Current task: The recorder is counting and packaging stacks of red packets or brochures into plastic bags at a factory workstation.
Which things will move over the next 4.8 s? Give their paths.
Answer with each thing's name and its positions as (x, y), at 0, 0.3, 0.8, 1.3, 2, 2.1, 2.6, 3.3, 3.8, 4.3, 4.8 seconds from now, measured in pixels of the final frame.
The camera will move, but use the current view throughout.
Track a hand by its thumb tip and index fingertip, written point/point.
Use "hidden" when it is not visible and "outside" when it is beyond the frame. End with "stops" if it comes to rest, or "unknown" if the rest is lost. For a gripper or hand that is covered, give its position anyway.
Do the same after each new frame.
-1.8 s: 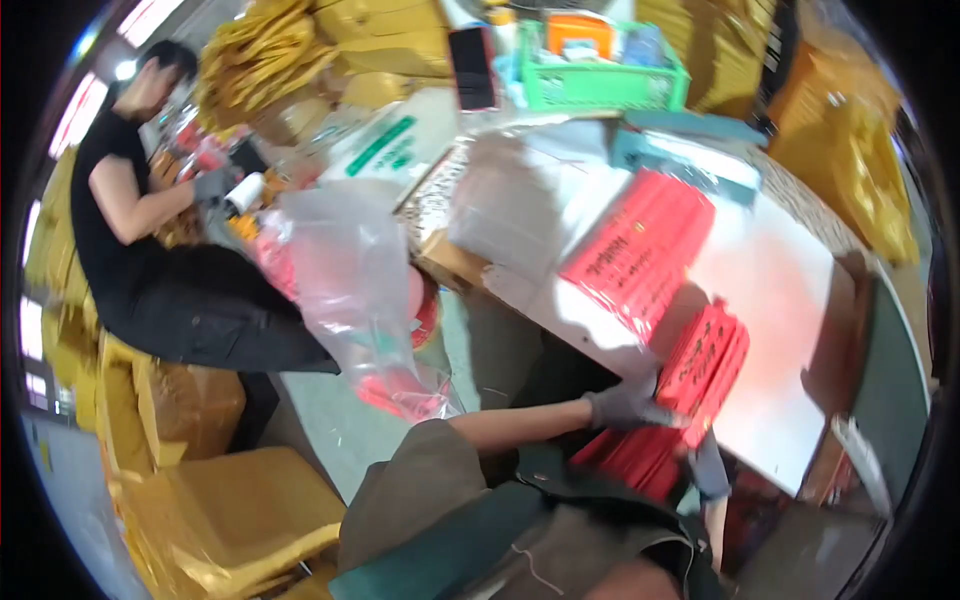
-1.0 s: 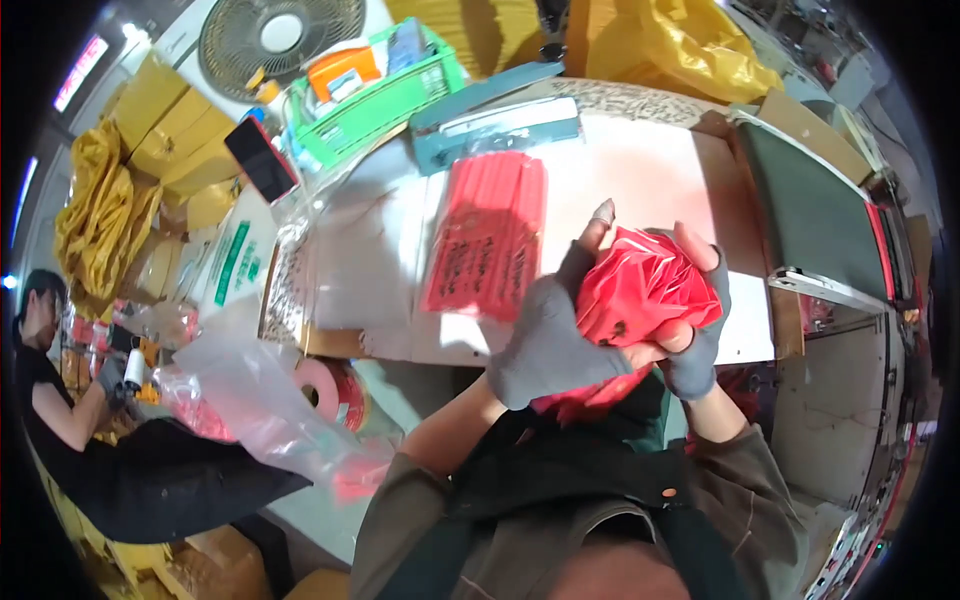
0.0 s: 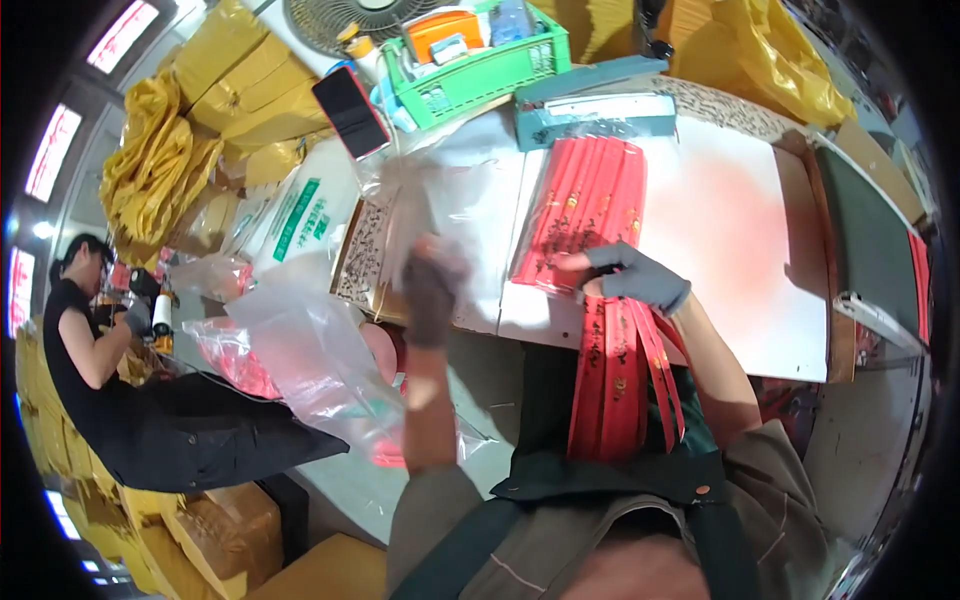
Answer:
bundle of red packets: (618, 367) (625, 377) (618, 366) (701, 233) (672, 248) (642, 238) (615, 177) (601, 182) (597, 248) (560, 280) (589, 259)
small clear plastic bag: (435, 217) (534, 252) (605, 310) (702, 246) (661, 222) (640, 212) (613, 168) (600, 175) (594, 233) (558, 268) (587, 248)
bagged pack of red packets: (582, 207) (582, 207) (582, 207) (582, 207) (582, 207) (582, 207) (582, 207) (582, 207) (555, 306) (546, 312) (582, 288)
left hand: (432, 247)/(446, 252) (482, 265)/(492, 272) (586, 418)/(580, 403) (644, 168)/(623, 150) (668, 261)/(659, 196) (642, 242)/(635, 202) (583, 144)/(581, 135) (575, 135)/(577, 145) (574, 204)/(579, 191) (306, 205)/(299, 184) (244, 340)/(232, 341)
right hand: (586, 291)/(565, 278) (602, 288)/(596, 282) (624, 372)/(618, 336) (803, 260)/(807, 243) (667, 140)/(678, 125) (617, 66)/(634, 66) (627, 67)/(639, 65) (652, 85)/(655, 56) (640, 235)/(626, 214) (615, 254)/(575, 256) (631, 229)/(612, 229)

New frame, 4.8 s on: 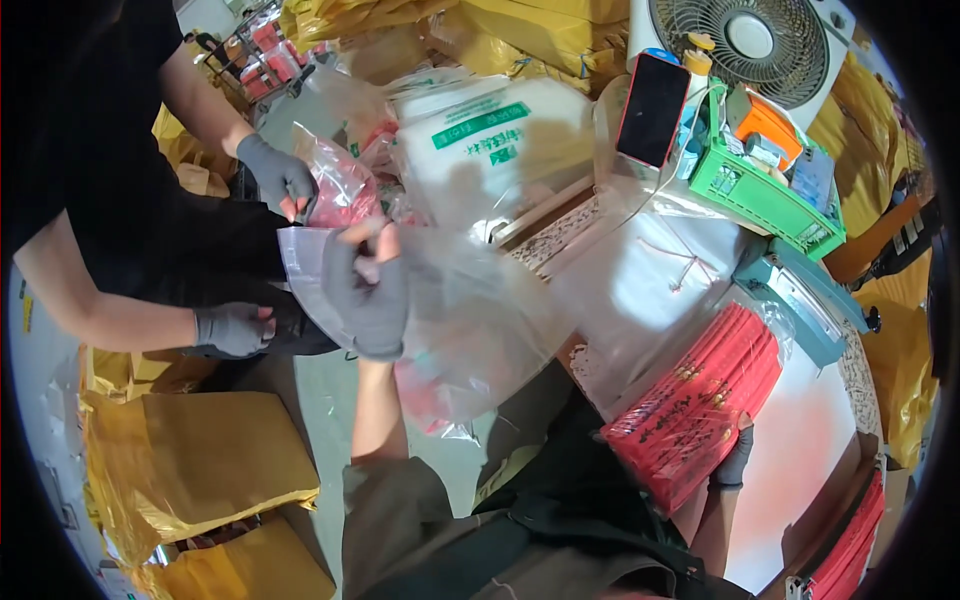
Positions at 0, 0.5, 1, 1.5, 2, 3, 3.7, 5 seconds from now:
bundle of red packets: (696, 405) (696, 390) (686, 389) (689, 388) (689, 385) (506, 252) (381, 327) hidden
small clear plastic bag: (702, 396) (702, 381) (695, 382) (695, 380) (696, 377) (509, 236) (376, 313) hidden
bagged pack of red packets: (687, 435) (688, 443) (696, 456) (701, 457) (695, 451) (444, 371) hidden hidden
large translucent plastic bag: (442, 322) (433, 321) (426, 314) (427, 322) (428, 319) (402, 353) (379, 392) (424, 358)
left hand: (395, 232)/(382, 223) (429, 216)/(430, 255) (423, 216)/(427, 241) (403, 242)/(407, 250) (396, 263)/(398, 268) (316, 421)/(299, 384) (336, 387)/(298, 353) (613, 444)/(618, 394)
right hand: (743, 418)/(728, 398) (742, 404)/(724, 382) (736, 401)/(717, 378) (736, 402)/(714, 379) (740, 400)/(716, 375) (615, 229)/(576, 196) (404, 344)/(394, 320) (742, 404)/(768, 348)

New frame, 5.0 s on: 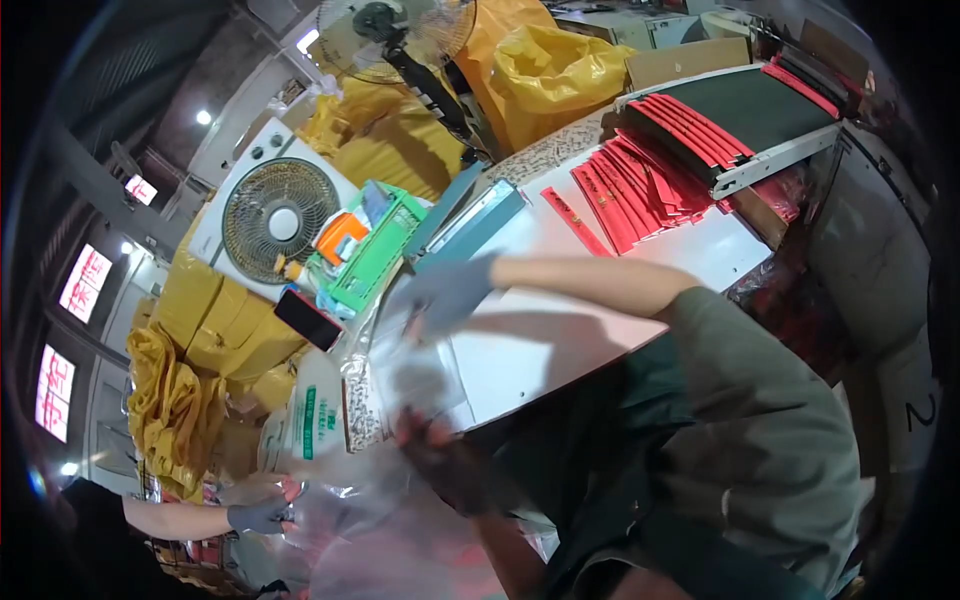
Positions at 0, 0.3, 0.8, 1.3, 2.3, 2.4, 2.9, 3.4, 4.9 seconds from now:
bundle of red packets: (638, 192) (647, 189) (608, 213) (580, 246) (512, 272) (498, 274) (569, 406) (543, 416) (546, 413)
left hand: (433, 431)/(407, 418) (540, 321)/(528, 307) (584, 226)/(554, 207) (578, 223)/(552, 222) (561, 304)/(470, 246) (558, 291)/(464, 238) (553, 356)/(532, 329) outside (268, 393)/(270, 380)
right hand: (423, 332)/(394, 308) (649, 139)/(658, 115) (656, 172)/(666, 148) (594, 226)/(597, 208) (557, 290)/(534, 194) (534, 287)/(526, 169) (534, 344)/(517, 346) (498, 367)/(499, 372) (498, 364)/(501, 369)

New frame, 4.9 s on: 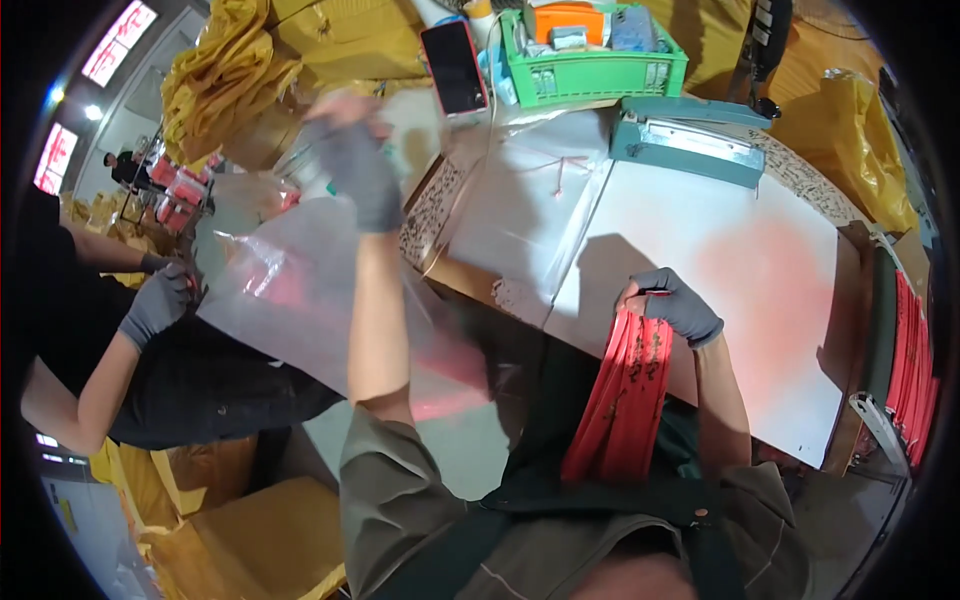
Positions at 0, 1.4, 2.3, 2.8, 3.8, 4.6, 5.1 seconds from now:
bundle of red packets: (622, 397) (627, 392) (627, 389) (693, 372) (704, 281) (687, 230) (644, 237)
small clear plastic bag: hidden (570, 200) (606, 280) (685, 337) (711, 257) (688, 223) (649, 228)
bundle of red packets: (910, 367) (910, 367) (910, 367) (910, 367) (910, 367) (910, 367) (856, 310)
left hand: (349, 129)/(364, 114) (553, 216)/(561, 229) (620, 366)/(604, 350) (654, 329)/(644, 331) (717, 240)/(714, 221) (683, 170)/(672, 158) (743, 274)/(738, 230)
right hand: (625, 307)/(620, 310) (633, 302)/(625, 299) (661, 323)/(662, 276) (738, 383)/(744, 349) (745, 117)/(761, 114) (730, 112)/(737, 117) (898, 303)/(914, 308)

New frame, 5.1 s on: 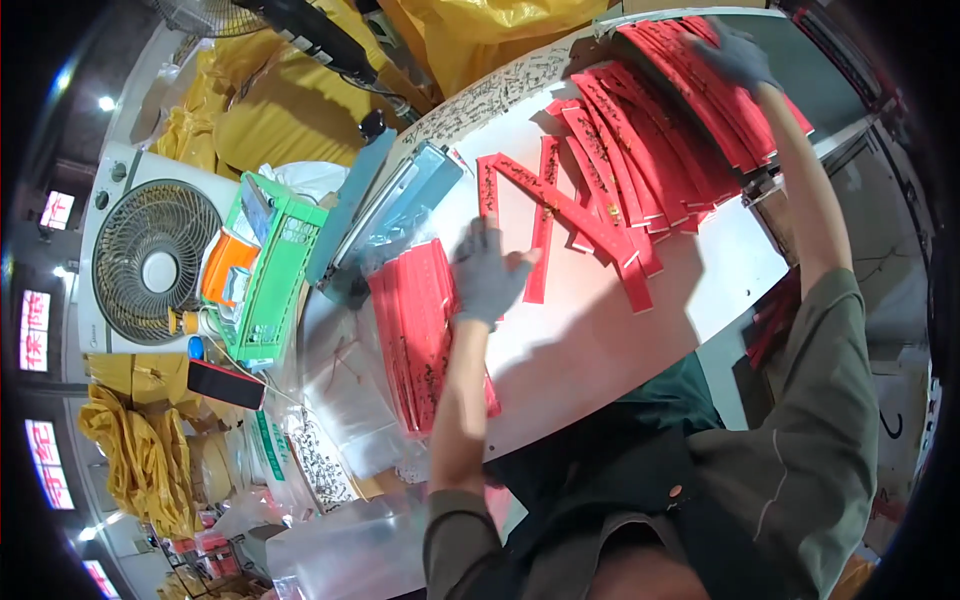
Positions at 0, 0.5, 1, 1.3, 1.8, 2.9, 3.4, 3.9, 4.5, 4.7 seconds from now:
bundle of red packets: (660, 142) (627, 174) (629, 170) (598, 254) (575, 308) (574, 437) (564, 443) (573, 442) (569, 402) (566, 414)
small clear plastic bag: hidden hidden hidden hidden hidden hidden (356, 399) (423, 404) (528, 383) (530, 400)
left hand: (538, 246)/(497, 216) (591, 181)/(547, 155) (584, 169)/(539, 151) (585, 222)/(572, 207) (604, 416)/(561, 366) (414, 421)/(406, 398) (332, 426)/(343, 431) (407, 414)/(403, 407) (568, 498)/(563, 492) (498, 476)/(495, 475)
right hand: (699, 45)/(719, 21) (624, 130)/(632, 90) (648, 126)/(676, 93) (596, 212)/(609, 174) (614, 435)/(608, 312) (497, 410)/(492, 407) (489, 412)/(479, 409) (501, 409)/(491, 404) (613, 462)/(596, 411) (622, 425)/(598, 379)

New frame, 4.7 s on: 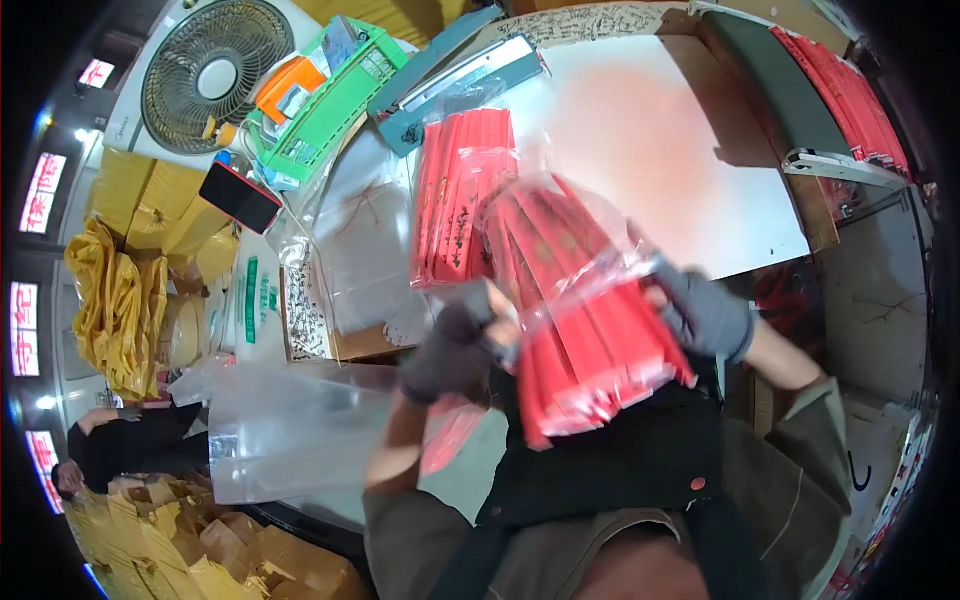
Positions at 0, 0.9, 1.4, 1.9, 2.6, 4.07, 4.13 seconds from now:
large translucent plastic bag: (322, 432) (322, 432) (322, 432) (322, 432) (322, 432) (318, 447) (325, 474)
teal heat sealer: (454, 78) (454, 78) (453, 79) (439, 99) (454, 82) stops
bundle of red packets: (458, 192) (458, 192) (458, 192) (458, 192) (458, 192) (232, 431) (249, 462)
small clear plastic bag: (458, 180) (458, 180) (458, 180) (458, 180) (458, 180) (238, 422) (255, 453)
bundle of red packets: (578, 307) (517, 181) (496, 145) (494, 134) (477, 184) (214, 441) (234, 469)
small clear plastic bag: (562, 247) (500, 156) (491, 139) (490, 131) (474, 172) (213, 440) (231, 470)
left hand: (510, 325)/(507, 322) (522, 168)/(489, 124) (443, 111)/(446, 101) (450, 106)/(447, 100) (437, 138)/(427, 143) (252, 500)/(243, 489) (258, 517)/(248, 505)
right hand: (644, 306)/(629, 253) (449, 60)/(463, 42) (454, 2)/outside (469, 24)/(484, 22) (506, 112)/(520, 69) (192, 417)/(183, 408) (244, 453)/(228, 438)

